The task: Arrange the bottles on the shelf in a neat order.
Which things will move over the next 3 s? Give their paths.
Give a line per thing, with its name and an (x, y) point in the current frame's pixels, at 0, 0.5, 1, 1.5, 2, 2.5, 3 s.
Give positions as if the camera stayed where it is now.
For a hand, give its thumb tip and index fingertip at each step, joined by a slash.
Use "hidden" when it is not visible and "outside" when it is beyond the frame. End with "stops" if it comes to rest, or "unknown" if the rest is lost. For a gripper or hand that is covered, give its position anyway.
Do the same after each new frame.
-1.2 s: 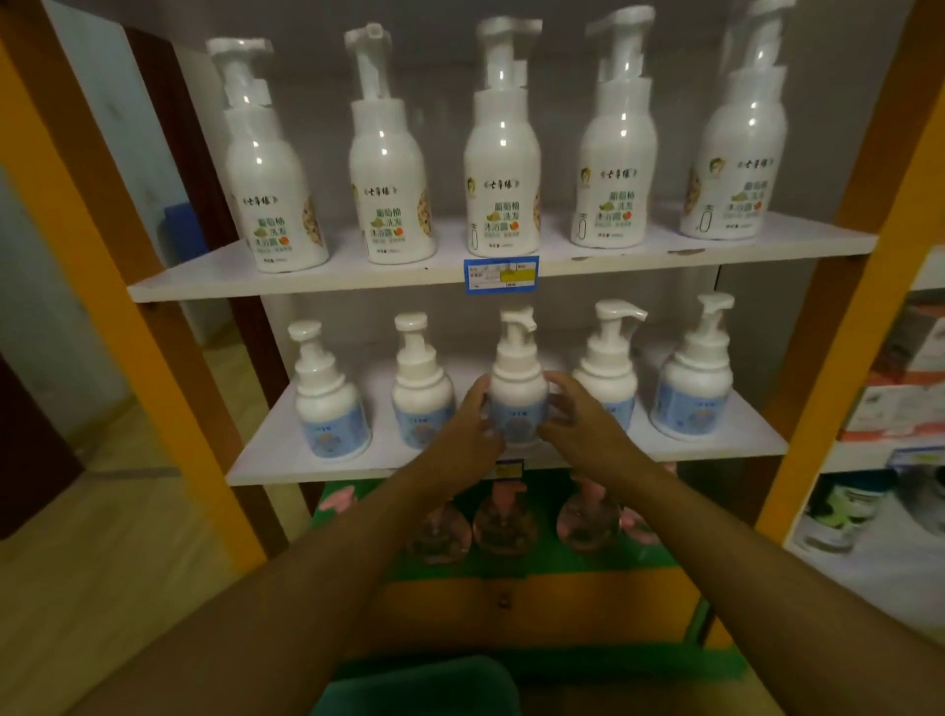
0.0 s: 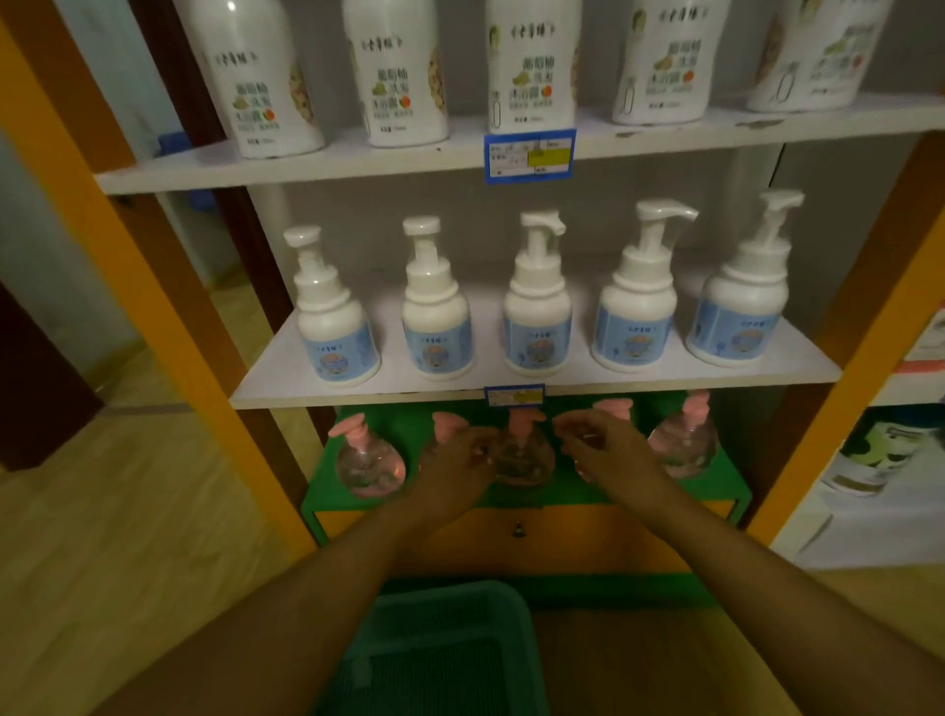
left hand: (496, 467)/(504, 438) (514, 481)/(522, 442) (520, 482)/(520, 438) (501, 436)/(523, 419) (651, 68)/outside (660, 115)/(659, 23) (673, 102)/(659, 17)
right hand: (559, 434)/(551, 419) (532, 469)/(529, 437) (540, 467)/(537, 437) (575, 406)/(560, 397) (761, 16)/outside (708, 80)/(720, 6) (715, 85)/(723, 7)

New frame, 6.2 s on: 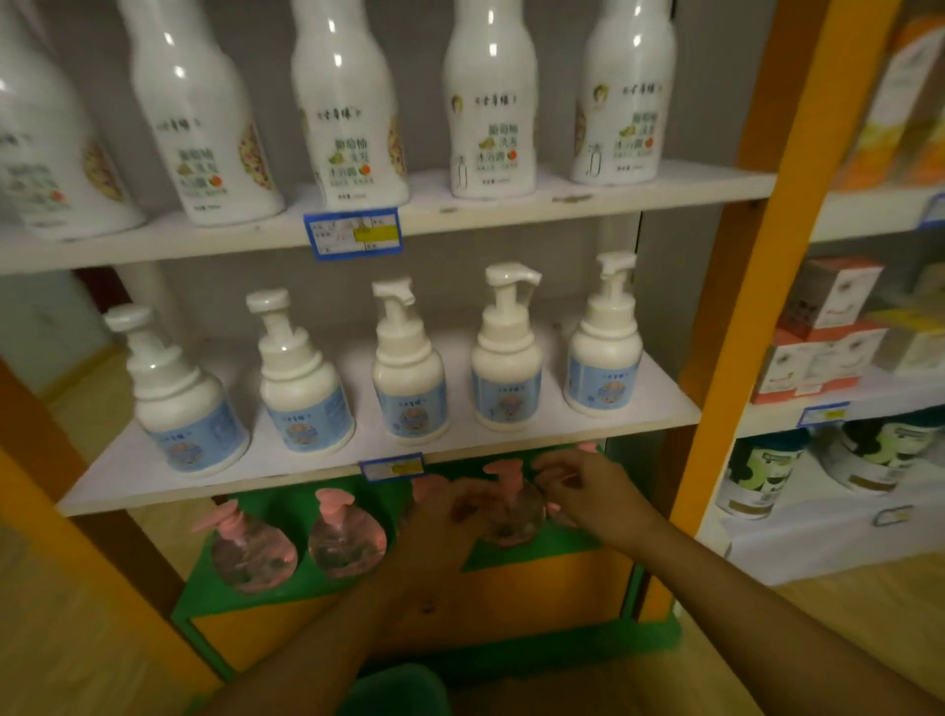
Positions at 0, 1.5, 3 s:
clear pink pump bottle: (511, 508) (532, 508) (532, 508)
left hand: (488, 512)/(508, 500) (603, 204)/(600, 130) (598, 395)/(591, 343)
right hand: (541, 480)/(528, 466) (660, 160)/(663, 91) (635, 379)/(632, 332)

